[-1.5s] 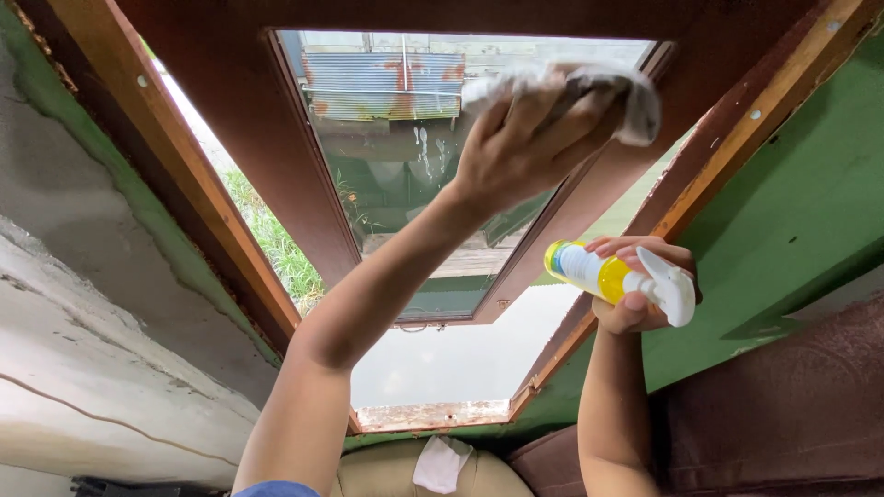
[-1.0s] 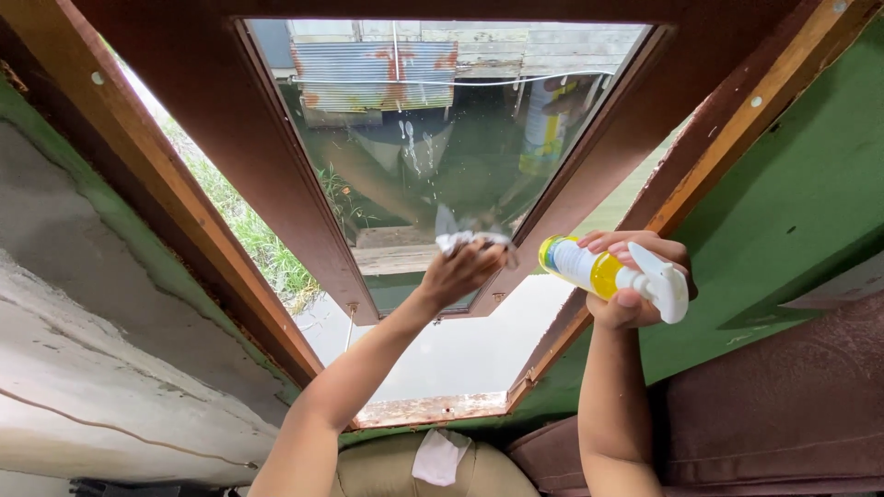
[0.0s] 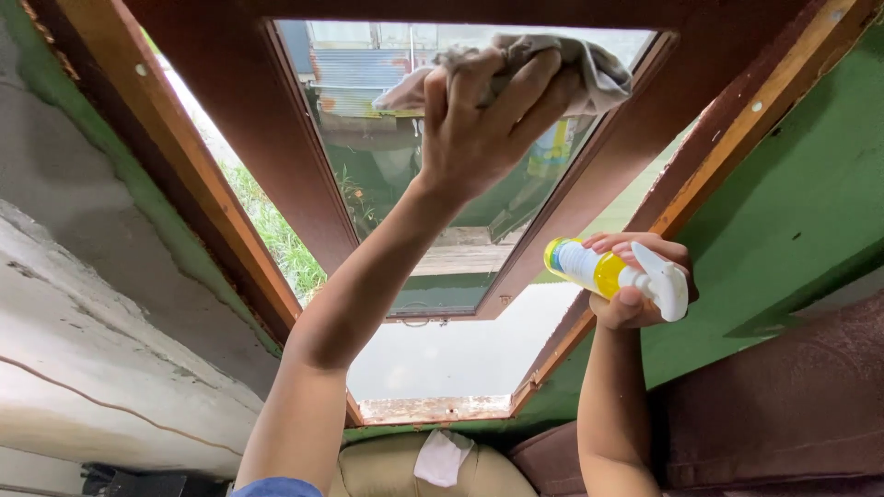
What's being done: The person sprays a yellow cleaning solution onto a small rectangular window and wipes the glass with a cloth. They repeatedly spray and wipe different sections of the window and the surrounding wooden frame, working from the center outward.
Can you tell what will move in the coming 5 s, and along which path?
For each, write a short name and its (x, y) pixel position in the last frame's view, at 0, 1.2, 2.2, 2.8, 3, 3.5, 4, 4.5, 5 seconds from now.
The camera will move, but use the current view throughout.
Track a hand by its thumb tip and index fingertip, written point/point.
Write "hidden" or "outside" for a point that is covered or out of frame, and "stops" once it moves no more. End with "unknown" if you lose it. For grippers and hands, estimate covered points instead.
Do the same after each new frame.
grey-white cleaning cloth: (514, 72) (422, 181) (399, 223) (342, 195) (309, 87) (312, 104) (341, 265) (321, 195) outside
left hand: (554, 68)/(566, 69) (448, 179)/(463, 174) (400, 231)/(418, 225) (345, 202)/(364, 193) (310, 101)/(341, 87) (302, 120)/(318, 98) (345, 275)/(345, 262) (321, 209)/(317, 188) (266, 28)/outside
right hand: (629, 293)/(629, 252) (619, 311)/(627, 259) (614, 304)/(631, 252) (620, 298)/(631, 252) (621, 303)/(633, 250) (643, 291)/(638, 256) (632, 303)/(634, 263) stops

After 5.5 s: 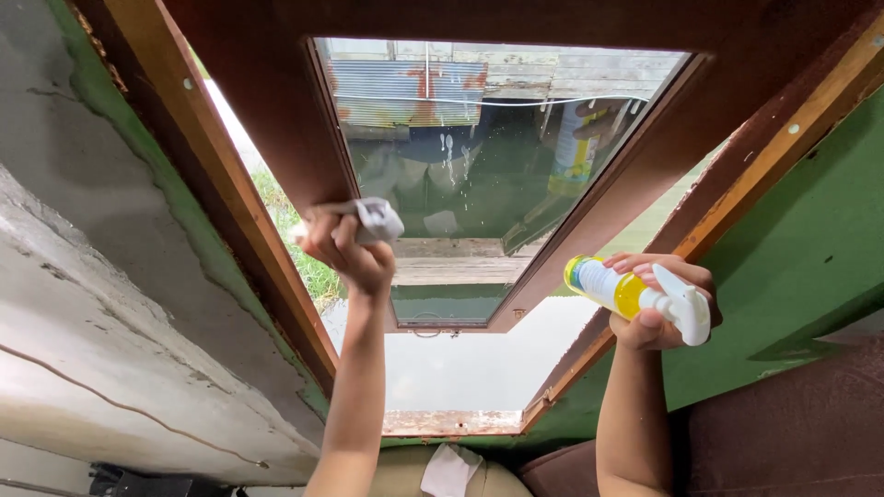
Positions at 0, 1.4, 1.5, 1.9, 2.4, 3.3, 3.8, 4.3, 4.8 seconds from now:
grey-white cleaning cloth: (354, 220) (334, 133) (341, 163) (368, 265) (360, 198) (356, 227) (359, 261) (341, 61) outside
yellow spray bottle with white trigger: (635, 295) (635, 292) (634, 291) (631, 291) (636, 289) (633, 287) (632, 286) (640, 281) (654, 276)
left hand: (349, 235)/(355, 219) (327, 154)/(335, 132) (331, 186)/(340, 164) (370, 275)/(375, 263) (354, 218)/(366, 197) (365, 242)/(359, 227) (370, 270)/(363, 256) (358, 88)/(358, 57) (521, 13)/outside
right hand: (641, 328)/(660, 277) (638, 320)/(659, 272) (639, 322)/(658, 272) (636, 324)/(653, 275) (642, 322)/(660, 274) (651, 306)/(655, 268) (649, 304)/(649, 270) (651, 306)/(670, 267) (666, 289)/(666, 258)

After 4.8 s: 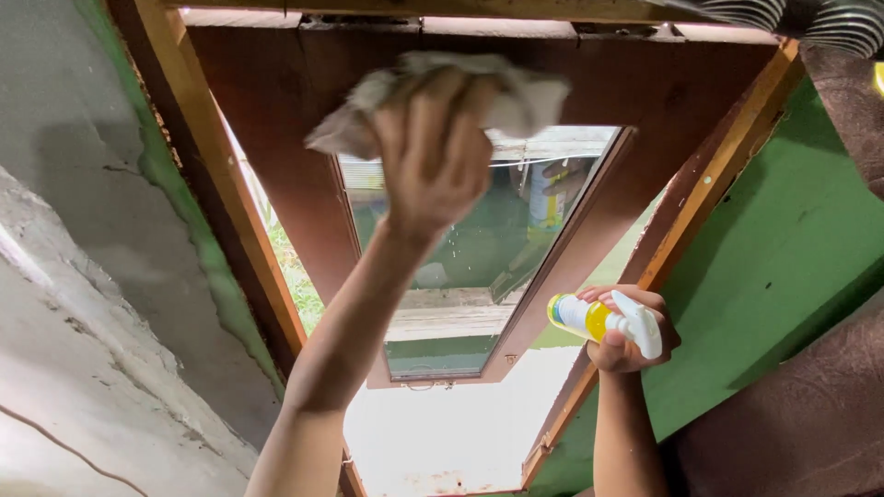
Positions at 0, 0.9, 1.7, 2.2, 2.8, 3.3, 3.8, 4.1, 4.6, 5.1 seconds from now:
grey-white cleaning cloth: (442, 97) (311, 92) (600, 100) (352, 109) (490, 95) (628, 89) (322, 71) (306, 66) (609, 92) (523, 93)
yellow spray bottle with white trigger: (602, 320) (601, 322) (603, 320) (594, 321) (620, 318) stops
left hand: (455, 111)/(488, 95) (329, 91)/(328, 80) (647, 131)/(680, 114) (385, 102)/(395, 98) (515, 100)/(557, 88) (686, 108)/(711, 96) (333, 98)/(326, 66) (317, 84)/(317, 51) (651, 126)/(689, 105) (543, 118)/(596, 93)
right hand: (612, 331)/(612, 303) (614, 333)/(616, 307) (615, 337)/(616, 304) (606, 329)/(605, 306) (636, 324)/(635, 303) (640, 330)/(638, 296) (642, 330)/(639, 304) stops

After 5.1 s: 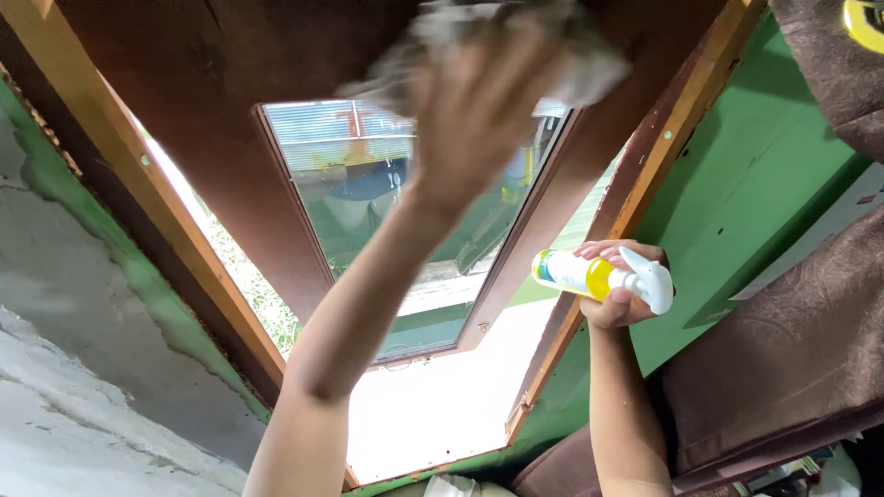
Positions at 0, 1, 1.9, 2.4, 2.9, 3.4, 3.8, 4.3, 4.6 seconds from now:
grey-white cleaning cloth: (486, 52) (531, 73) (547, 183) (506, 238) (527, 185) (498, 262) (491, 269) (519, 218) (498, 267)
yellow spray bottle with white trigger: (601, 277) (598, 281) (603, 294) (617, 295) (689, 253) (690, 159) (683, 165) stops
left hand: (508, 78)/(563, 48) (576, 85)/(587, 77) (587, 207)/(591, 195) (540, 252)/(537, 252) (580, 204)/(591, 191) (524, 269)/(534, 264) (517, 278)/(528, 273) (561, 232)/(579, 222) (529, 274)/(537, 268)
right hand: (618, 289)/(613, 261) (612, 289)/(606, 263) (632, 324)/(621, 290) (674, 307)/(636, 280) (763, 239)/(703, 221) (780, 138)/(719, 114) (759, 163)/(707, 133) stops

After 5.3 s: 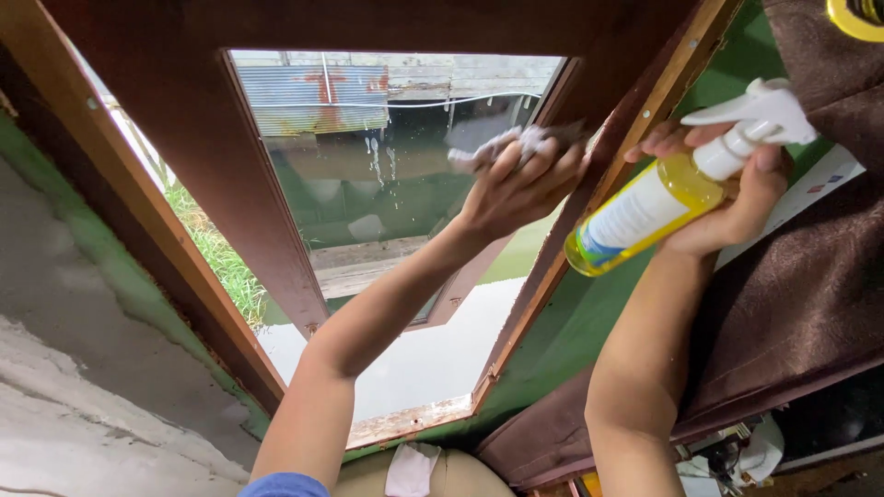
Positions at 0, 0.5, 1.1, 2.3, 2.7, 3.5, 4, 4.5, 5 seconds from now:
grey-white cleaning cloth: (517, 145) (548, 24) (495, 186) (500, 166) (478, 184) (506, 150) (420, 170) (316, 129) (336, 256)
yellow spray bottle with white trigger: (677, 189) (590, 263) (437, 364) (434, 351) (437, 340) stops
left hand: (563, 167)/(585, 150) (663, 57)/(661, 13) (543, 208)/(536, 208) (554, 192)/(546, 191) (519, 208)/(522, 207) (558, 172)/(555, 176) (447, 182)/(466, 175) (337, 108)/(339, 107) (341, 263)/(349, 251)
right hand: (763, 154)/(694, 149) (622, 241)/(600, 219) (428, 354)/(439, 344) (425, 342)/(419, 332) (429, 330)/(425, 324) (431, 331)/(425, 324) (431, 328)/(425, 323) (446, 322)/(433, 318) (444, 325)/(433, 324)

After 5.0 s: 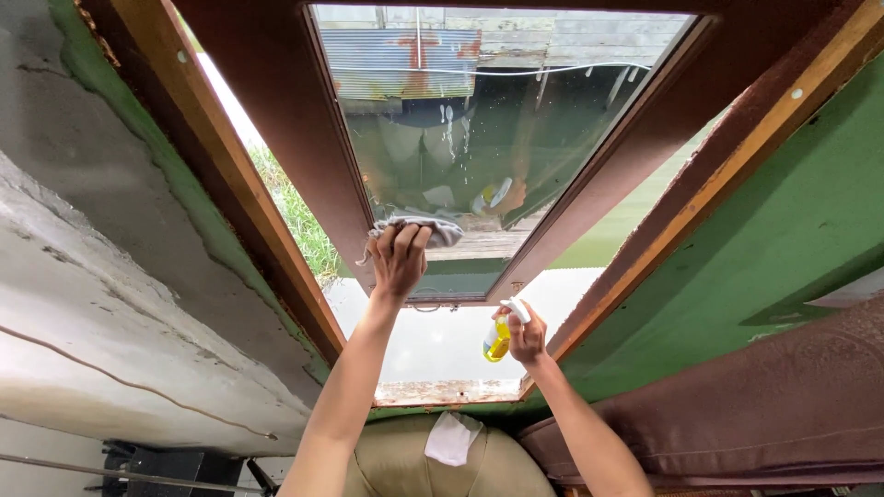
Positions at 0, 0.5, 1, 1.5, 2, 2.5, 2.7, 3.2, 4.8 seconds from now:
grey-white cleaning cloth: (412, 232) (433, 172) (521, 122) (497, 225) (560, 71) (526, 165) (493, 217) (429, 216) (428, 152)
yellow spray bottle with white trigger: (501, 331) (542, 269) (585, 257) (583, 278) (587, 291) (583, 291) (583, 294) (570, 290) (557, 290)
left hand: (415, 239)/(425, 228) (448, 178)/(466, 163) (556, 131)/(567, 111) (515, 237)/(531, 226) (601, 79)/(630, 85) (562, 183)/(569, 175) (519, 227)/(522, 222) (449, 219)/(459, 218) (437, 152)/(454, 147)
right hand: (512, 316)/(500, 313) (577, 265)/(555, 243) (614, 264)/(615, 217) (601, 295)/(599, 247) (608, 308)/(601, 268) (603, 321)/(602, 274) (596, 324)/(598, 275) (565, 309)/(577, 264) (553, 294)/(555, 264)

